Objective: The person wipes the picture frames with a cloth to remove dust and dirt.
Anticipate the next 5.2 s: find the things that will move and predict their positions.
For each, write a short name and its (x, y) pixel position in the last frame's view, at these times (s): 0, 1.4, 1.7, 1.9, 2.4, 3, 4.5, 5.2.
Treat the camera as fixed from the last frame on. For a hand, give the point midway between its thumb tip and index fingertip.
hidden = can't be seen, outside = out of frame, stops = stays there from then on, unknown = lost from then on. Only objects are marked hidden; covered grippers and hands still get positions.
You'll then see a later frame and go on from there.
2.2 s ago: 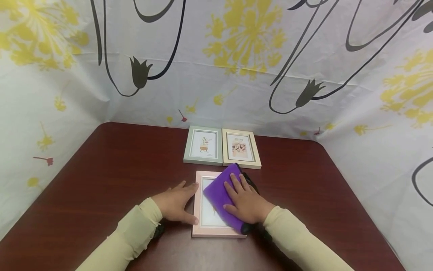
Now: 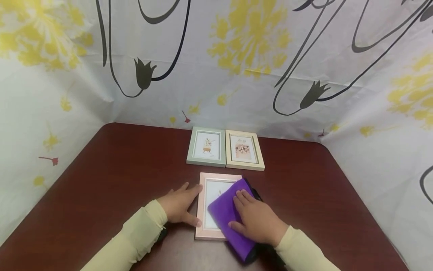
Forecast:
purple cleaning cloth: (236, 218) (236, 220) (234, 204) (236, 220) (239, 230) (237, 214) (239, 217) (239, 207)
right hand: (236, 207) (236, 209) (235, 200) (237, 207) (238, 216) (235, 201) (238, 206) unknown

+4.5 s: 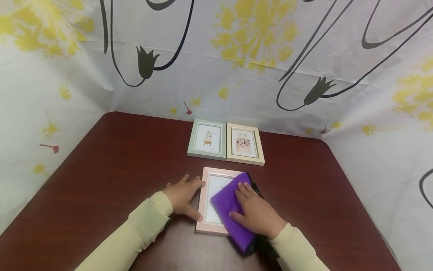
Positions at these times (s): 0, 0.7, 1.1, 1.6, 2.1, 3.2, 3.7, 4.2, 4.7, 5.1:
purple cleaning cloth: (237, 211) (238, 201) (239, 196) (244, 198) (270, 180) (248, 202) (247, 205) (247, 199) (246, 193) (247, 202)

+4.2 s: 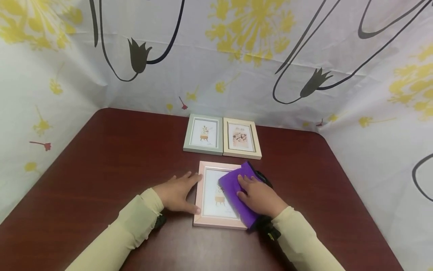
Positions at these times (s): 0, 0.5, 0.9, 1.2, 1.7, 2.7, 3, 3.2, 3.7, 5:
purple cleaning cloth: (245, 193) (243, 188) (244, 197) (244, 193) (246, 202) (247, 199) (245, 186) (244, 182) (249, 207) (244, 192)
pink picture frame: (221, 193) (221, 193) (221, 193) (221, 193) (221, 193) (221, 193) (221, 193) (221, 193) (221, 193) (208, 193)
right hand: (243, 185) (241, 179) (242, 187) (241, 183) (243, 190) (242, 189) (240, 177) (240, 174) (244, 196) (242, 182)

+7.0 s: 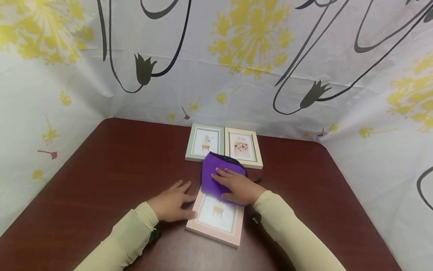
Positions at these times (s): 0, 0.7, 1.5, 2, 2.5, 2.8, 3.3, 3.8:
purple cleaning cloth: (222, 177) (215, 195) (215, 196) (218, 191) (218, 181) (219, 192) (223, 208) (220, 219)
left hand: (200, 207) (199, 207) (202, 215) (202, 216) (205, 213) stops
right hand: (221, 187) (212, 204) (211, 206) (209, 202) (212, 191) (216, 200) (225, 217) (217, 231)

